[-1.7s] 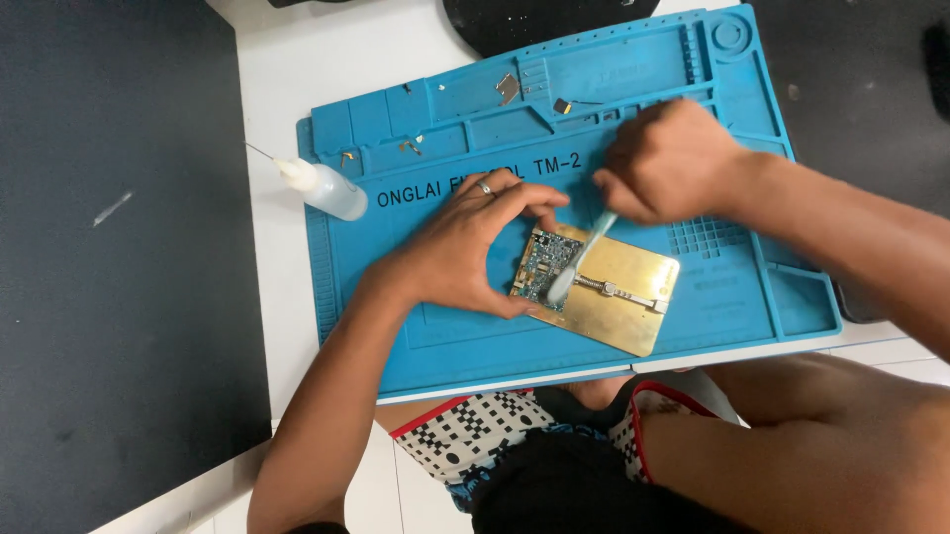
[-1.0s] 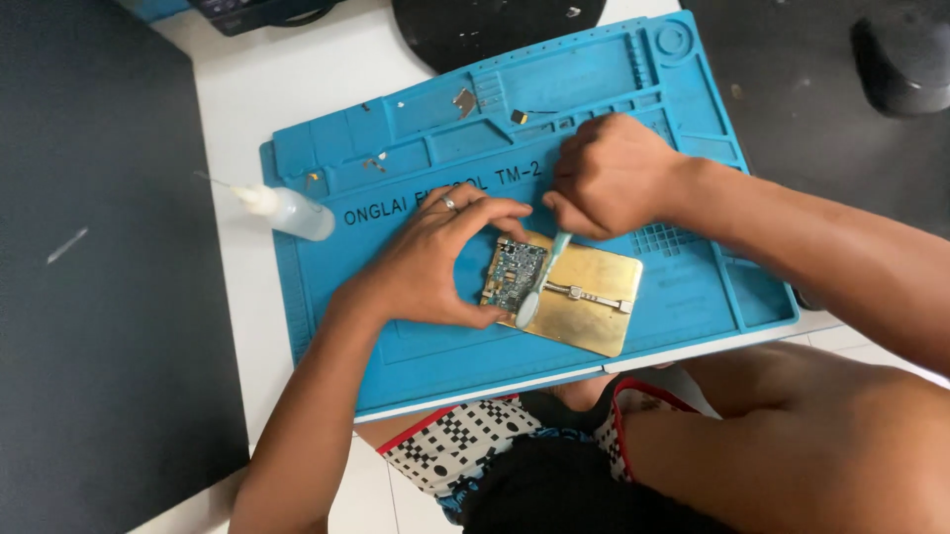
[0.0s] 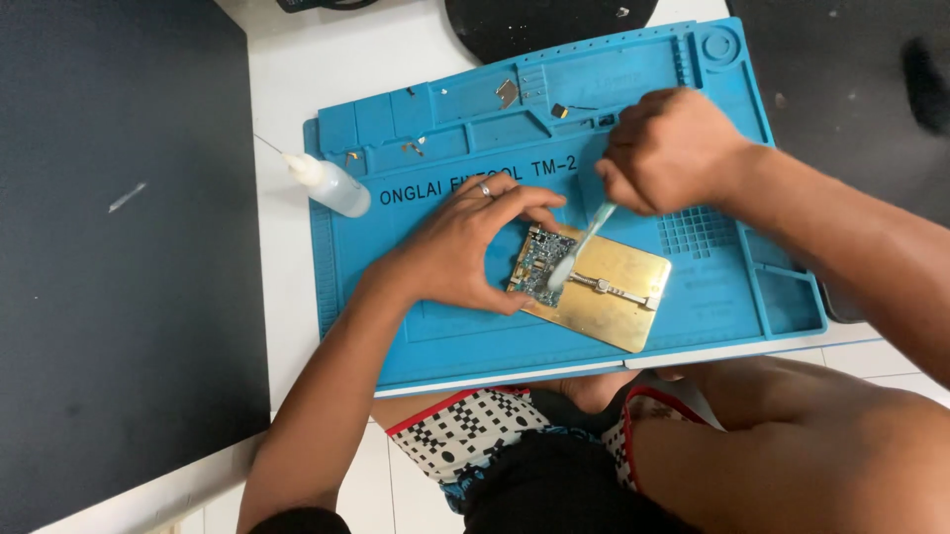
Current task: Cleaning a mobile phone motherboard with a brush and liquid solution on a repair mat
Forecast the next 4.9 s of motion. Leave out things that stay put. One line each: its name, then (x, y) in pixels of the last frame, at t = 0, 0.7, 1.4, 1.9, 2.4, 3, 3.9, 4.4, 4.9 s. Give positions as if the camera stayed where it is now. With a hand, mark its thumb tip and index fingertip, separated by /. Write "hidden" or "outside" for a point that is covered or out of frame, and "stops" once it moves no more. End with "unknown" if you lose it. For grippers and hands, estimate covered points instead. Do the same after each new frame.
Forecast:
light green toothbrush: (603, 215) (597, 225) (603, 263) (609, 249) (624, 213) (628, 215) (631, 197) (599, 210) (615, 182)
left hand: (527, 305)/(563, 204) (541, 320)/(565, 214) (529, 313)/(560, 213) (533, 318)/(562, 212) (535, 317)/(563, 212) (540, 317)/(563, 213) (535, 309)/(555, 172) (526, 299)/(543, 164) (527, 301)/(543, 160)
right hand: (598, 161)/(643, 164) (615, 216)/(662, 201) (617, 256)/(649, 230) (622, 250)/(645, 224) (640, 224)/(683, 211) (643, 223)/(681, 207) (649, 181)/(666, 180) (598, 167)/(633, 172) (612, 144)/(652, 157)

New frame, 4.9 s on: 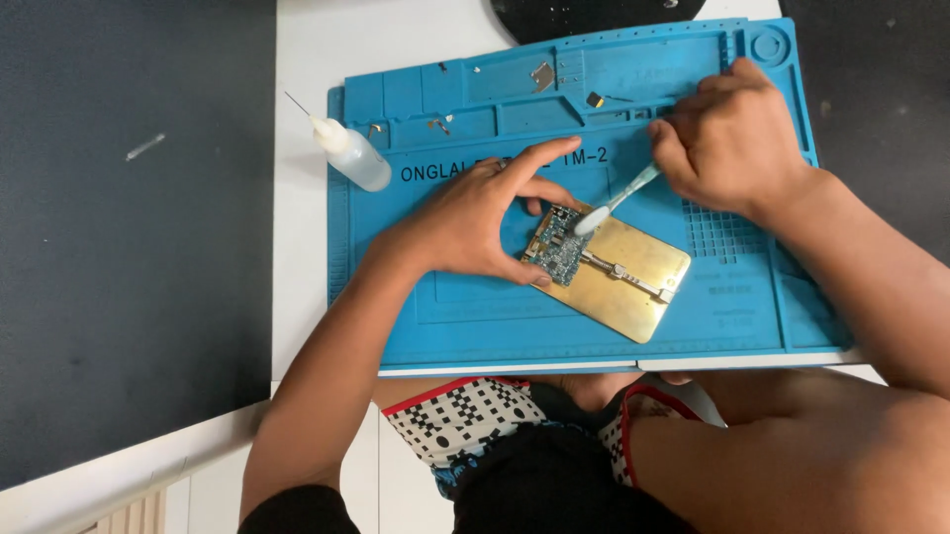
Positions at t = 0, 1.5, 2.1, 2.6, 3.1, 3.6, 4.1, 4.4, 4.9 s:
light green toothbrush: (643, 178) (638, 166) (639, 169) (621, 215) (623, 194) (626, 165) (607, 179) (620, 171) (611, 211)
left hand: (544, 291)/(576, 146) (546, 287)/(583, 150) (549, 286)/(586, 153) stops
right hand: (645, 137)/(684, 155) (632, 128)/(667, 143) (638, 127)/(674, 147) (622, 154)/(660, 167) (630, 141)/(664, 155) (620, 127)/(653, 144) (610, 137)/(646, 156) (619, 133)/(657, 152) (612, 157)/(647, 167)

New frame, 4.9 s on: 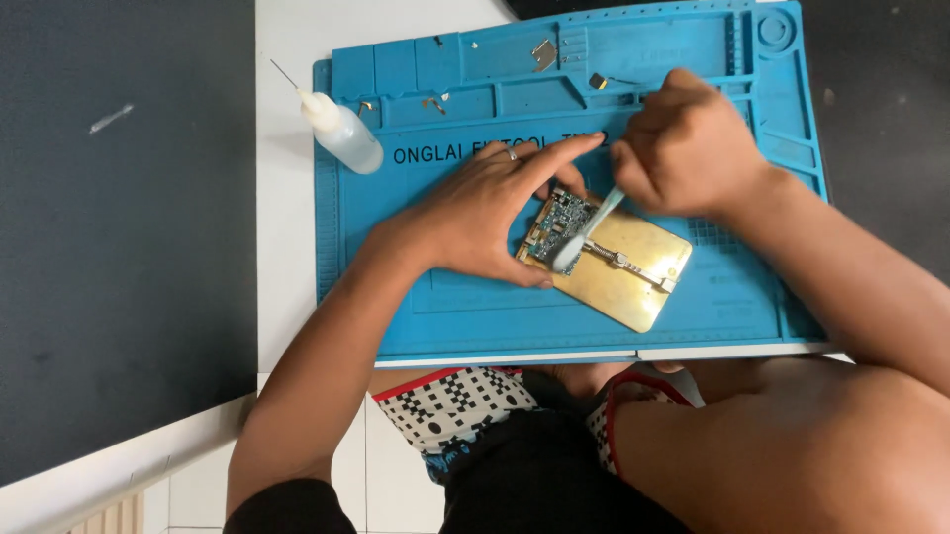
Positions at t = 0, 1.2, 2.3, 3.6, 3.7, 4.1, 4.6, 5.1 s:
light green toothbrush: (612, 200) (614, 208) (620, 158) (619, 175) (622, 159) (612, 200) (606, 204) (618, 170)
right hand: (615, 144)/(649, 155) (617, 145)/(657, 157) (627, 114)/(662, 134) (623, 132)/(667, 155) (632, 120)/(675, 145) (618, 142)/(662, 166) (621, 137)/(666, 165) (631, 123)/(677, 155)

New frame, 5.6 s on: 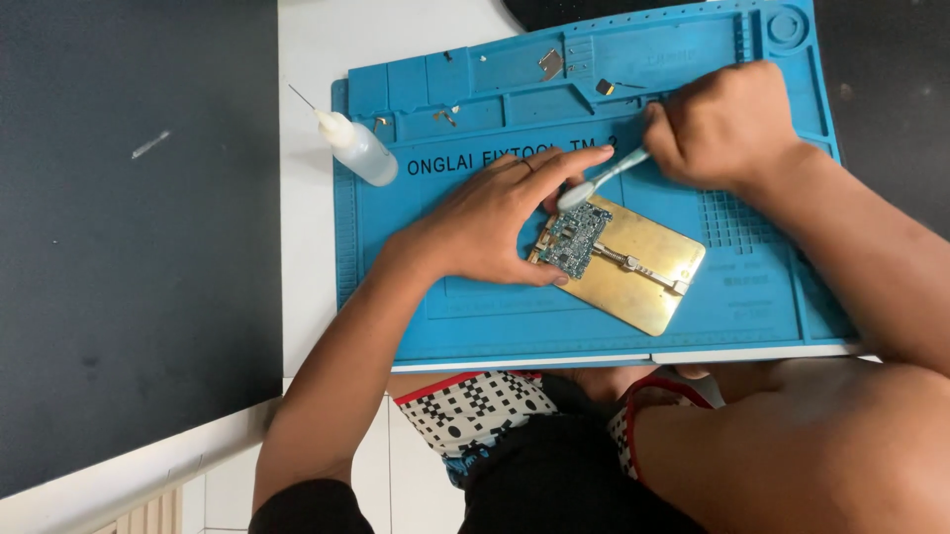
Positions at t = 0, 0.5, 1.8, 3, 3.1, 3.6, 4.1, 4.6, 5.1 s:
light green toothbrush: (634, 159) (615, 192) (622, 184) (634, 217) (648, 168) (629, 217) (654, 166) (647, 179) (621, 212)
right hand: (639, 120)/(685, 145) (627, 140)/(676, 169) (635, 133)/(686, 163) (637, 155)/(686, 170) (654, 126)/(699, 148) (632, 152)/(684, 168) (658, 119)/(706, 139) (655, 128)/(699, 146) (625, 156)/(673, 175)

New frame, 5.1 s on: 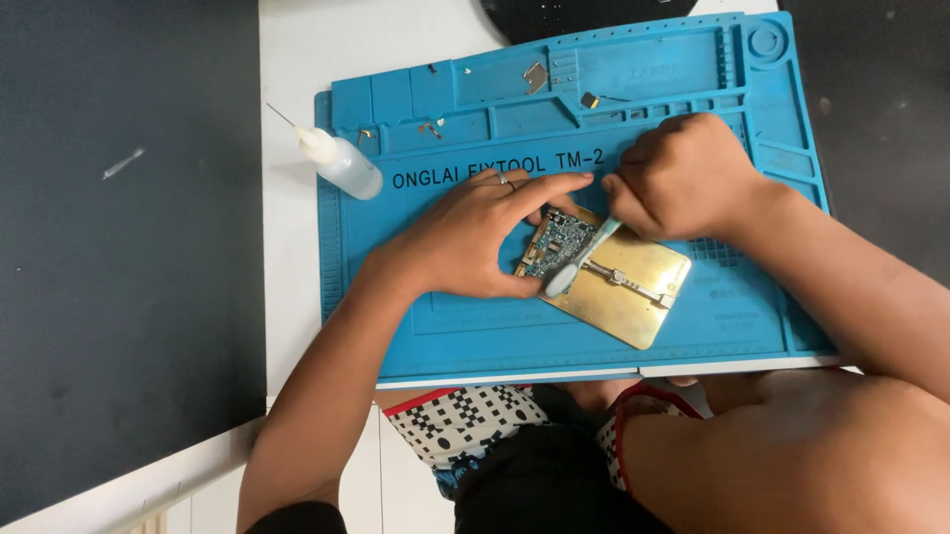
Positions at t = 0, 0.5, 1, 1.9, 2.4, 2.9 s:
light green toothbrush: (607, 228) (631, 185) (625, 184) (606, 226) (616, 202) (627, 180)
right hand: (610, 173)/(658, 191) (635, 140)/(682, 161) (635, 139)/(680, 161) (609, 170)/(657, 190) (618, 156)/(667, 175) (631, 139)/(677, 162)

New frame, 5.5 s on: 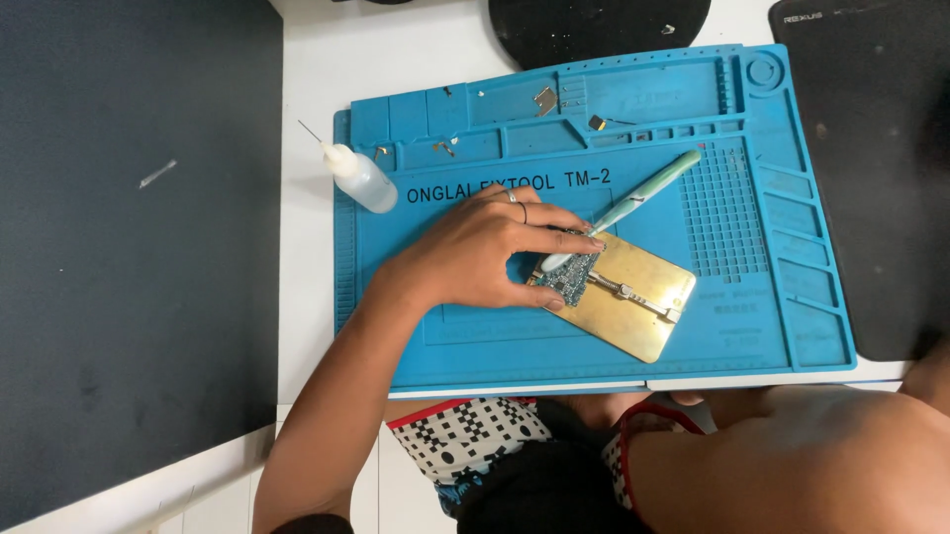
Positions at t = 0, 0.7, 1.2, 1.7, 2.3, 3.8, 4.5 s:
light green toothbrush: (623, 208) (623, 208) (623, 208) (623, 208) (611, 201) (633, 219) (645, 202)
left hand: (555, 308)/(598, 250) (560, 305)/(602, 250) (559, 307)/(602, 249) (560, 312)/(603, 254) (561, 318)/(598, 174) (560, 316)/(599, 178) (567, 318)/(612, 194)

